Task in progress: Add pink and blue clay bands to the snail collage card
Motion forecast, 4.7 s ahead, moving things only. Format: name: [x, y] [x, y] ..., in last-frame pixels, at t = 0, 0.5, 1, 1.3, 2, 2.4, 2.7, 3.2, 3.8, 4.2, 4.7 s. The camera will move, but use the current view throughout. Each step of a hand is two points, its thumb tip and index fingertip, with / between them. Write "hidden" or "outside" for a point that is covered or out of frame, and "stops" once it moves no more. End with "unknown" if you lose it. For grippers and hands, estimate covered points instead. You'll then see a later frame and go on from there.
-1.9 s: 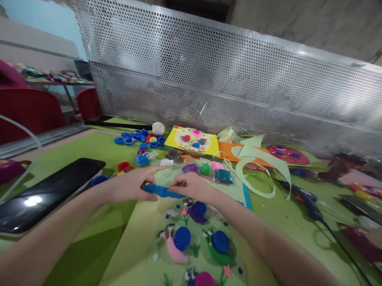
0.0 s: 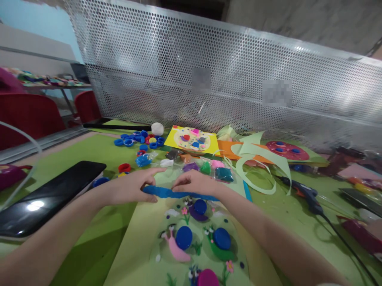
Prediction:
blue clay strip: [178, 194] [178, 194] [178, 194] [179, 193] [180, 193] [179, 194] [176, 195] [173, 193] [168, 194] stops
left hand: [159, 198]/[166, 169] [159, 198]/[166, 169] [159, 197]/[167, 169] [159, 197]/[165, 169] [159, 198]/[164, 170] [159, 198]/[164, 170] [158, 200]/[165, 171] [151, 199]/[161, 170] [152, 184]/[157, 166] [155, 183]/[156, 162] [155, 177]/[154, 159]
right hand: [173, 192]/[171, 193] [175, 192]/[171, 193] [174, 193]/[172, 195] [176, 190]/[174, 193] [177, 190]/[176, 193] [178, 194]/[176, 193] [171, 194]/[172, 195] [166, 188]/[170, 194] [164, 193]/[169, 196] stops

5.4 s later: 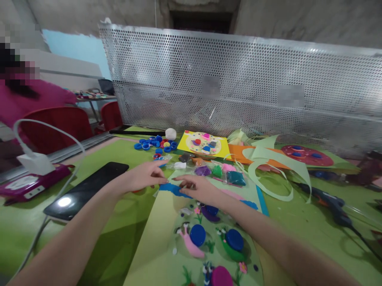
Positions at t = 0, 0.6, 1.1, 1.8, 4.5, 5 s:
right hand: [180, 191]/[173, 183] [176, 197]/[167, 188] [175, 198]/[166, 187] [177, 199]/[169, 185] [178, 189]/[173, 172] [178, 193]/[171, 179]

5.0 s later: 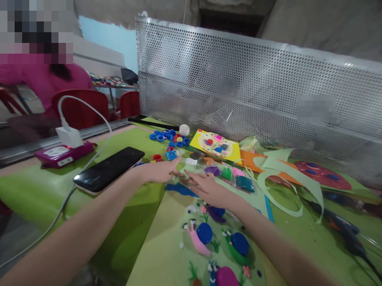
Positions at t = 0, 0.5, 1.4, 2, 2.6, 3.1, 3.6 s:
blue clay strip: [189, 191] [189, 191] [186, 197] [185, 197] [192, 193] [196, 189] [203, 186]
left hand: [169, 176]/[184, 153] [168, 178]/[187, 155] [173, 180]/[189, 159] [157, 216]/[157, 181] [162, 210]/[176, 190] [174, 199]/[175, 168] [165, 208]/[171, 174]
right hand: [190, 186]/[183, 172] [191, 188]/[184, 171] [192, 194]/[177, 183] [192, 199]/[174, 183] [195, 190]/[182, 173] [197, 189]/[190, 166] [207, 195]/[195, 174]

